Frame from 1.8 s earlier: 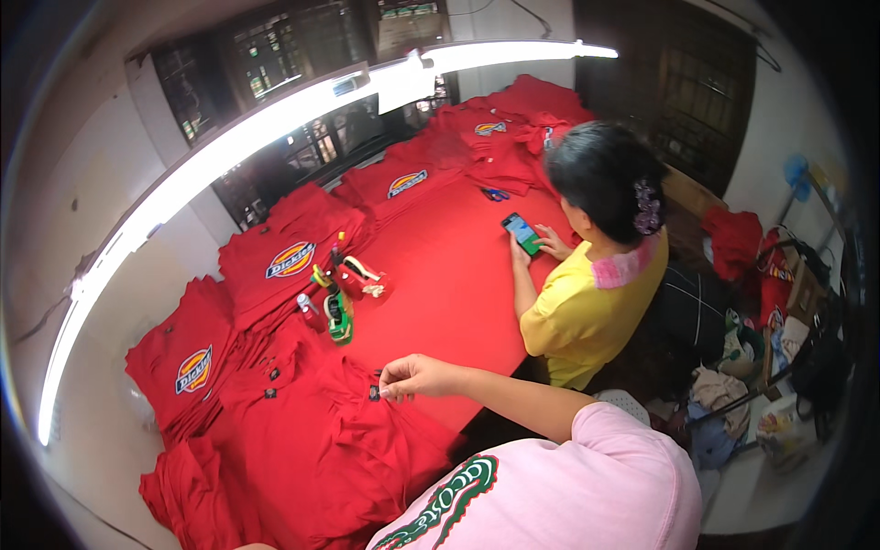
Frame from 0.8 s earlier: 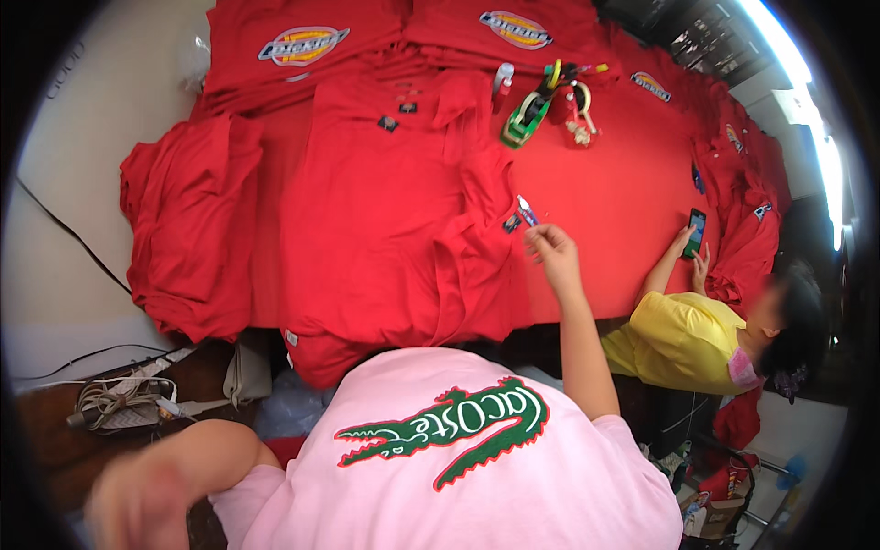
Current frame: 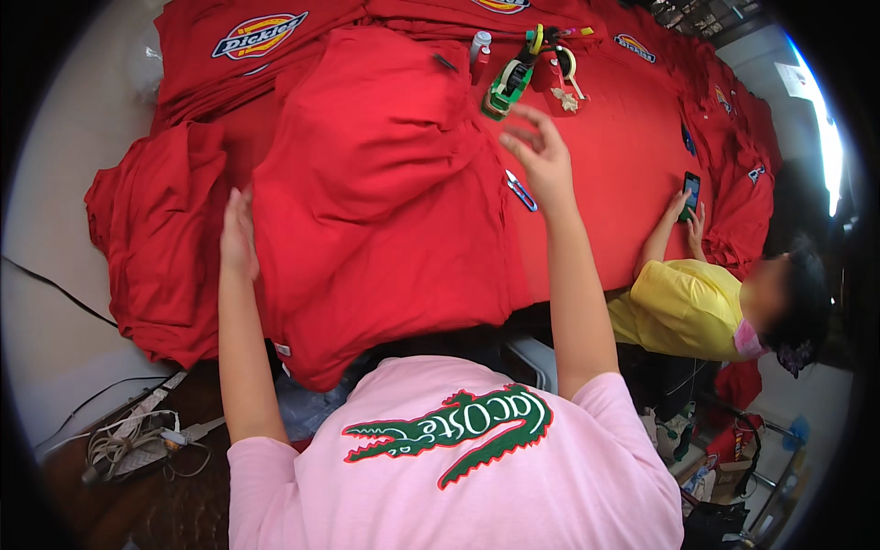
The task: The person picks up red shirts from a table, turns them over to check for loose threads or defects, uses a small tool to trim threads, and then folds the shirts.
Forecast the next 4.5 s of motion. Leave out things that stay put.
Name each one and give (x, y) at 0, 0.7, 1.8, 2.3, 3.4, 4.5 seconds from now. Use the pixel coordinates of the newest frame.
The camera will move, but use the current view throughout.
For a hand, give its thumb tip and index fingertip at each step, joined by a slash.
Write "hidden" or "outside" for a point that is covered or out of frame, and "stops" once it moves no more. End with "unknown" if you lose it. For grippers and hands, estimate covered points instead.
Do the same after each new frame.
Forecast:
red Dickies tank top: (371, 158) (394, 211) (374, 165) (474, 201) (582, 239) (479, 228)
left hand: (233, 192)/(256, 183) (233, 271)/(238, 237) (415, 244)/(410, 212) (500, 226)/(493, 222) (524, 293)/(531, 253) (129, 369)/(139, 364)
right hand: (505, 139)/(515, 111) (573, 218)/(577, 221) (488, 208)/(481, 211) (577, 267)/(609, 155) (764, 244)/(730, 213) (698, 287)/(693, 293)

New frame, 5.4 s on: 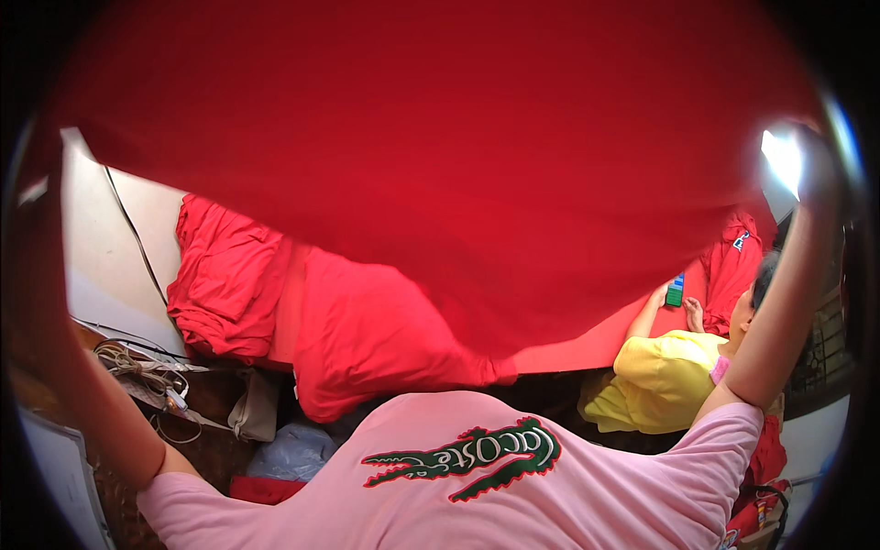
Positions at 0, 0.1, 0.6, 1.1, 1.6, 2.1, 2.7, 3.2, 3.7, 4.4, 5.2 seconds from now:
red Dickies tank top: (440, 165) (442, 186) (406, 239) (414, 286) (419, 292) (415, 290) (412, 293) (413, 326) (416, 310) (419, 300) (413, 295)
blue thread snips: (512, 285) (512, 285) (512, 285) (512, 285) (512, 285) (512, 285) (512, 285) (512, 285) (512, 285) (529, 281) (425, 290)
left hand: (100, 118)/(86, 97) (175, 145)/(180, 123) (224, 346)/(183, 320) (333, 424)/(322, 403) (307, 388)/(305, 366) (302, 389)/(297, 375) (298, 393)/(294, 388) (313, 463)/(309, 460) (305, 362)/(302, 361) (378, 319)/(378, 312) (350, 298)/(356, 299)
right hand: (730, 87)/(724, 75) (672, 79)/(668, 71) (667, 265)/(675, 262) (535, 391)/(530, 385) (524, 378)/(523, 367) (519, 383)/(520, 374) (530, 384)/(527, 377) (528, 442)/(527, 439) (525, 295)/(528, 287) (528, 293)/(525, 282) (419, 299)/(422, 298)

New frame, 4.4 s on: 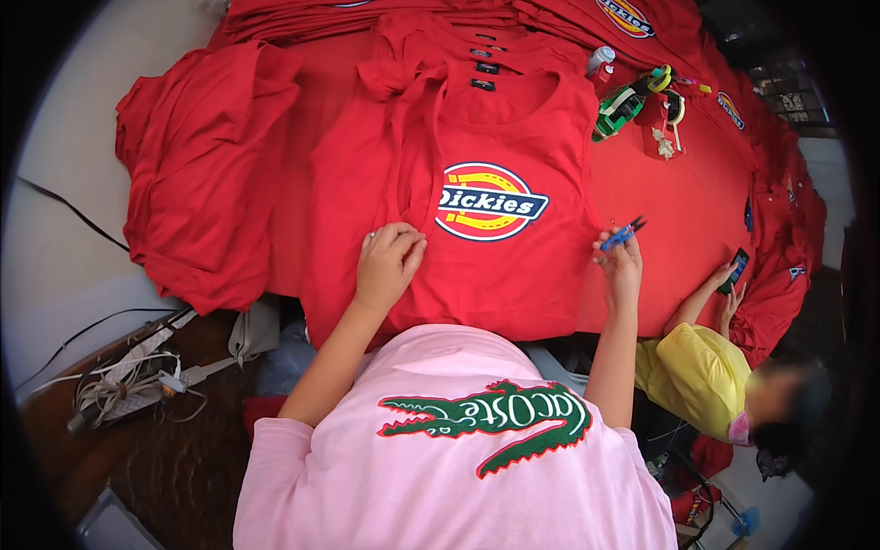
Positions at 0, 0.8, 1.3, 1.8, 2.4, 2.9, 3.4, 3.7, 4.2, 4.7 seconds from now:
red Dickies tank top: (481, 227) (481, 230) (463, 236) (477, 232) (471, 230) stops
blue thread snips: (622, 235) (489, 208) (477, 210) (444, 229) (419, 229) (416, 234) (412, 235) (424, 231) (420, 224) (431, 242)
left hand: (421, 245)/(420, 234) (384, 222)/(392, 224) (347, 301)/(342, 299) (393, 225)/(391, 218) (383, 224)/(386, 221) (381, 227)/(386, 220) (377, 226)/(379, 218) (379, 229)/(380, 220) (377, 224)/(379, 218) (393, 231)/(397, 229)
right hand: (613, 243)/(613, 229) (477, 217)/(480, 214) (455, 215)/(460, 211) (433, 238)/(441, 223) (414, 240)/(421, 224) (406, 246)/(414, 229) (408, 243)/(414, 227) (416, 243)/(419, 228) (411, 236)/(409, 222) (420, 246)/(420, 229)

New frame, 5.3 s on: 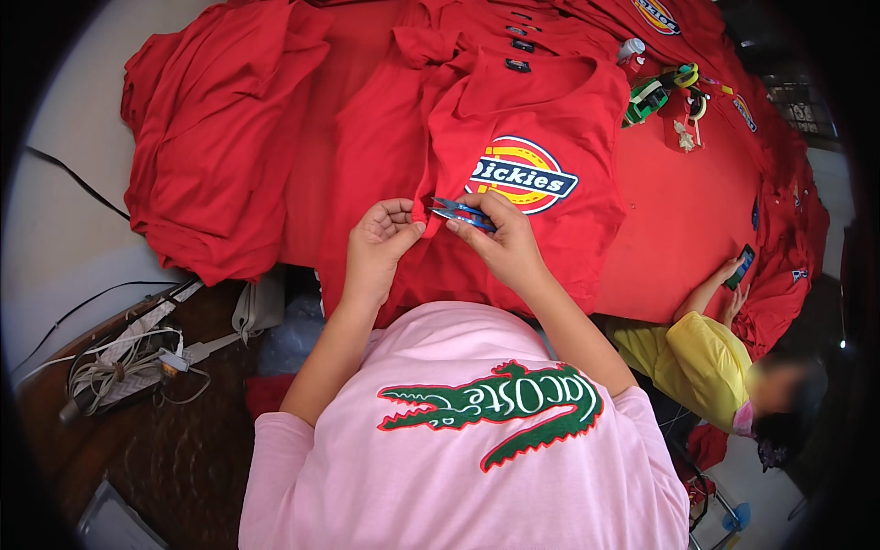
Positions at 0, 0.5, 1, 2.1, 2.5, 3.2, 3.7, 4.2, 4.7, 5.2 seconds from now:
red Dickies tank top: (509, 209) (505, 210) (509, 214) (509, 213) (510, 212) (511, 217) (549, 233) (546, 247) (514, 230) (536, 234)
blue thread snips: (463, 213) (449, 223) (448, 225) (452, 227) (455, 228) (634, 222) (655, 237) (646, 248) (637, 204) (688, 224)
left hand: (418, 224)/(412, 202) (417, 228)/(408, 204) (421, 233)/(410, 204) (414, 231)/(407, 210) (417, 229)/(409, 209) (432, 183)/(435, 173) (595, 223)/(594, 193) (577, 248)/(572, 210) (450, 125)/(437, 113) (486, 153)/(485, 144)
right hand: (452, 226)/(461, 208) (440, 237)/(444, 232) (439, 235)/(443, 237) (441, 238)/(440, 237) (443, 238)/(442, 239) (616, 214)/(621, 210) (643, 231)/(636, 225) (632, 244)/(626, 239) (623, 195)/(615, 196) (675, 213)/(662, 195)

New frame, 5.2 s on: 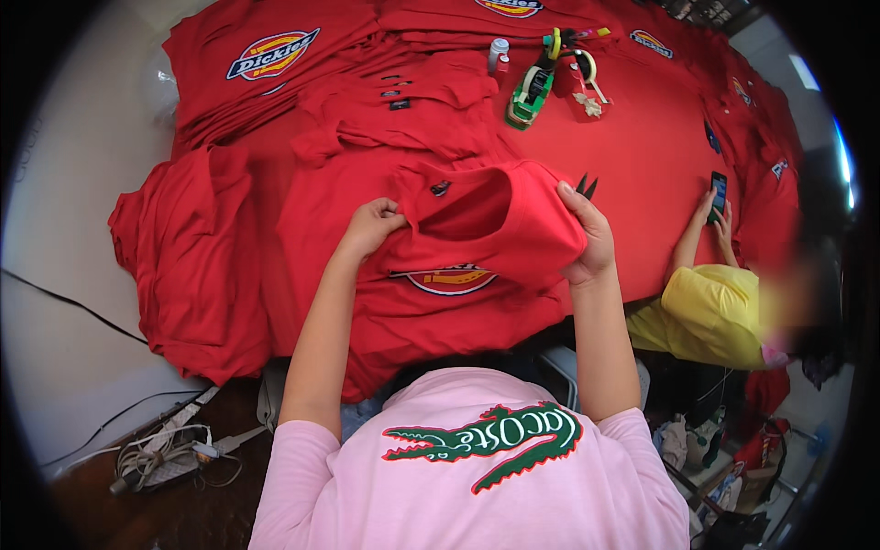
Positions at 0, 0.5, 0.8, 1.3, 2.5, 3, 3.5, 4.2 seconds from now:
red Dickies tank top: (461, 268) (546, 346) (564, 533) (523, 409) (432, 313) (435, 287) (433, 289) (456, 294)
blue thread snips: (586, 190) hidden hidden hidden (579, 227) (542, 191) (548, 221) hidden
left hand: (405, 214)/(406, 205) (400, 346)/(465, 384) (316, 513)/(367, 547) (426, 444)/(426, 435) (250, 239)/(323, 223) (290, 204)/(351, 202) (302, 232)/(347, 241) (369, 336)/(365, 335)
right hand: (568, 187)/(544, 178) (723, 316)/(720, 299) (730, 456)/(718, 451) (603, 417)/(601, 415) (577, 203)/(575, 207) (527, 173)/(537, 184) (526, 221)/(533, 233) (569, 289)/(578, 296)

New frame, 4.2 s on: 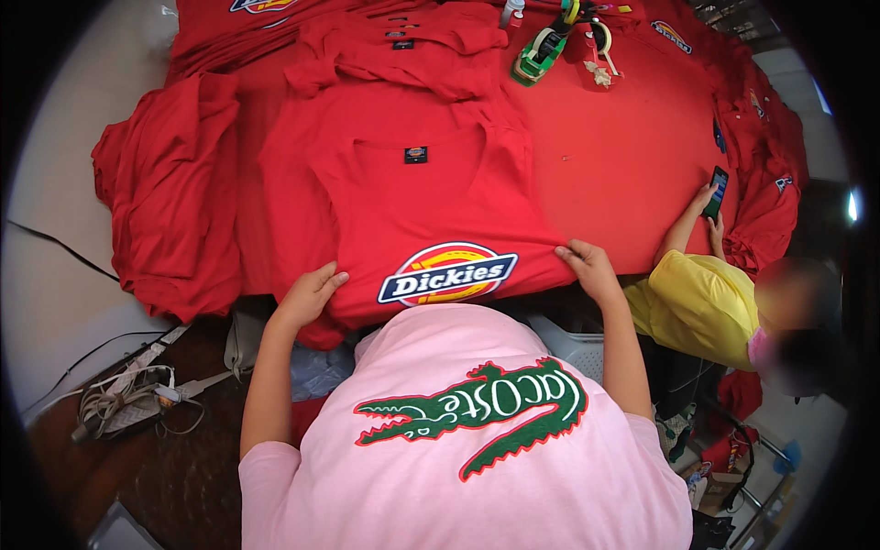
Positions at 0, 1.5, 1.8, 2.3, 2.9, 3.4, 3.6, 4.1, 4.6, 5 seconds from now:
blue thread snips: hidden (560, 169) (550, 148) (550, 154) (549, 161) (532, 163) (532, 164) (538, 167) (527, 167) (524, 165)
left hand: (344, 277)/(340, 277) (344, 213)/(330, 217) (325, 163)/(334, 156) (326, 142)/(318, 163) (506, 143)/(500, 141) (497, 166)/(495, 159) (498, 168)/(497, 161) (497, 168)/(499, 160) (494, 164)/(493, 156) (490, 165)/(493, 157)
right hand: (558, 251)/(567, 260) (537, 163)/(540, 166) (531, 143)/(523, 147) (531, 134)/(537, 141) (540, 167)/(549, 150) (525, 168)/(532, 150) (525, 168)/(533, 151) (529, 168)/(538, 159) (518, 172)/(525, 163) (516, 166)/(520, 160)

